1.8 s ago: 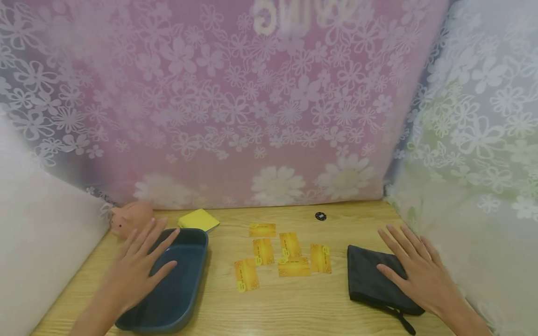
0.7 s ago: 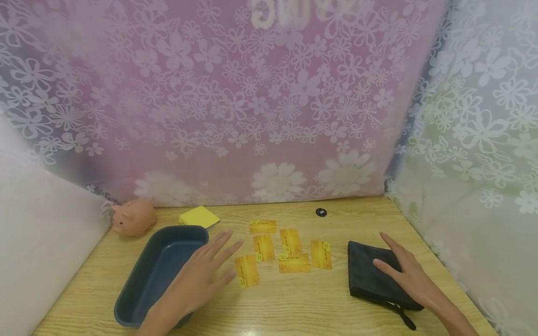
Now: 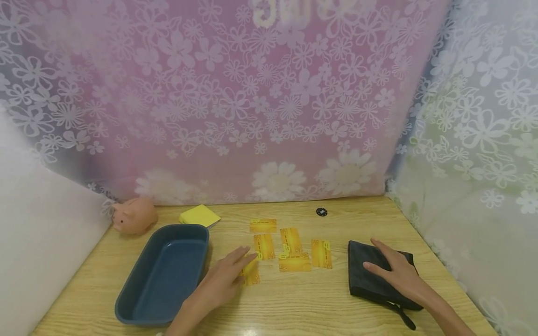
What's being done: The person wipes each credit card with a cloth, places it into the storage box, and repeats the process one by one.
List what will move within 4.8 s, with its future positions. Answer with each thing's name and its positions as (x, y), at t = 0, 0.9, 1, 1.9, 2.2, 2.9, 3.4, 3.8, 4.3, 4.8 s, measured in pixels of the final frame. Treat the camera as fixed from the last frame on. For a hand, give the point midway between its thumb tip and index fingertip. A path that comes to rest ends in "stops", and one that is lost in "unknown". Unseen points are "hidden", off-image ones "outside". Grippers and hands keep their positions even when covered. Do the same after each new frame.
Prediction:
black wallet with wrist strap: (382, 273) (382, 273) (382, 273) (381, 274) (380, 276) (378, 282) (372, 279) (366, 265) (347, 255) (318, 256)
yellow credit card: (250, 272) (253, 273) (254, 274) (253, 276) (254, 278) (255, 277) (258, 269) (257, 258) (267, 247) (275, 244)
left hand: (256, 266) (252, 271) (253, 270) (251, 274) (250, 277) (254, 274) (263, 264) (262, 254) (268, 247) (275, 240)
right hand: (372, 250) (371, 252) (369, 253) (363, 258) (360, 259) (355, 264) (357, 259) (356, 243) (340, 232) (311, 234)

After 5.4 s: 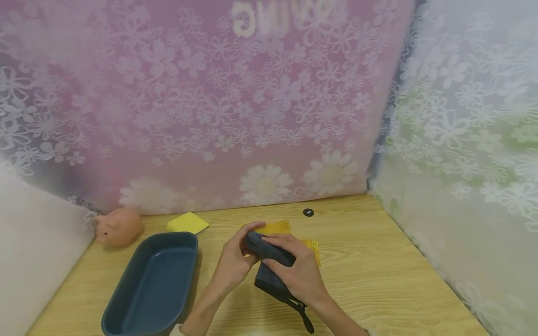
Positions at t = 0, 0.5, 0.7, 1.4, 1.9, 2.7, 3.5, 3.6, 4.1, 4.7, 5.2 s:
black wallet with wrist strap: (277, 268) (287, 262) (293, 260) (309, 252) (319, 249) (300, 254) (271, 266) (269, 268) (275, 263) (297, 256) (308, 253)
left hand: (270, 237) (269, 239) (267, 239) (263, 240) (261, 239) (256, 238) (261, 236) (262, 236) (263, 238) (261, 241) (258, 241)
right hand: (269, 248) (278, 244) (285, 241) (305, 234) (316, 230) (296, 235) (263, 247) (261, 249) (269, 245) (292, 238) (305, 234)

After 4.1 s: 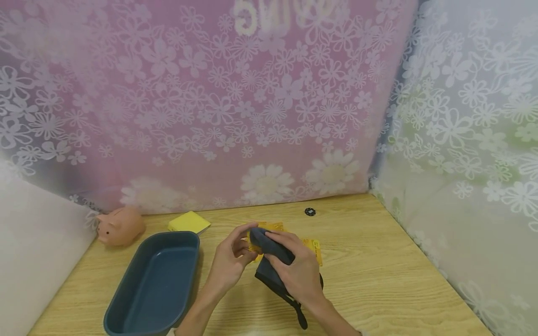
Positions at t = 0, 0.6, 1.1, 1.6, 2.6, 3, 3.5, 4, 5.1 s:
black wallet with wrist strap: (277, 262) (299, 256) (310, 253) (298, 258) (271, 270) (280, 266) (297, 254) (308, 242) (297, 236)
left hand: (264, 238) (263, 240) (260, 240) (261, 240) (262, 239) (263, 241) (261, 242) (260, 239) (252, 235)
right hand: (271, 244) (294, 237) (307, 234) (293, 240) (263, 251) (272, 248) (292, 236) (306, 223) (296, 217)

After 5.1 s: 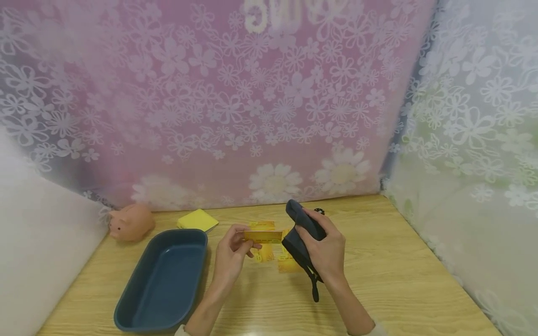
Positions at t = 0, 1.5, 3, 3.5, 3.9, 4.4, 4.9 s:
black wallet with wrist strap: (305, 237) (295, 242) (298, 242) (307, 236) (295, 242) (277, 258) (277, 259)
right hand: (305, 217) (292, 224) (294, 225) (305, 218) (292, 224) (271, 239) (270, 240)

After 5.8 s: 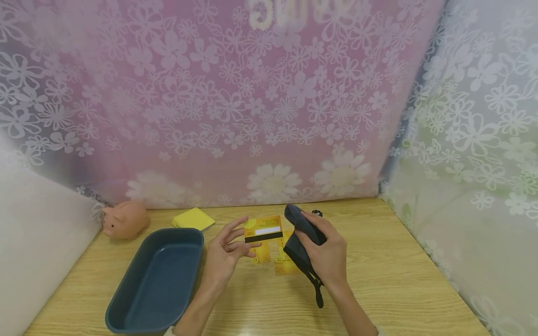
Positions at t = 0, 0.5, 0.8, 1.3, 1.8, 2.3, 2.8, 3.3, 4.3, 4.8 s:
black wallet with wrist strap: (306, 242) (291, 250) (278, 259) (273, 266) (288, 252) (315, 238) (343, 242) (360, 251) (361, 258) (367, 260)
yellow credit card: (263, 230) (261, 231) (262, 235) (267, 233) (262, 233) (257, 229) (226, 224) (183, 236) (181, 266) (182, 268)
left hand: (254, 230) (254, 231) (259, 233) (260, 235) (256, 233) (249, 229) (218, 224) (176, 232) (178, 256) (178, 255)
right hand: (304, 222) (287, 230) (272, 241) (265, 247) (283, 234) (312, 219) (340, 222) (355, 230) (355, 236) (362, 238)

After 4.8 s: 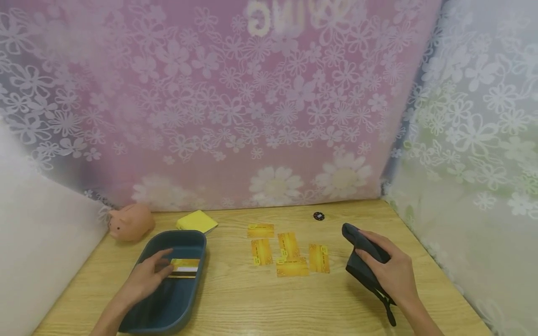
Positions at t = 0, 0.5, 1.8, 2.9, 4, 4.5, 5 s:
black wallet with wrist strap: (368, 261) (368, 261) (371, 265) (368, 263) (354, 264) (340, 266) (310, 274)
yellow credit card: (261, 252) (261, 252) (259, 256) (256, 262) (258, 255) (266, 253) (273, 252)
left hand: (181, 257) (213, 240) (261, 258) (253, 261) (256, 255) (260, 252) (269, 253)
right hand: (362, 240) (363, 238) (366, 243) (363, 241) (348, 242) (334, 244) (303, 253)

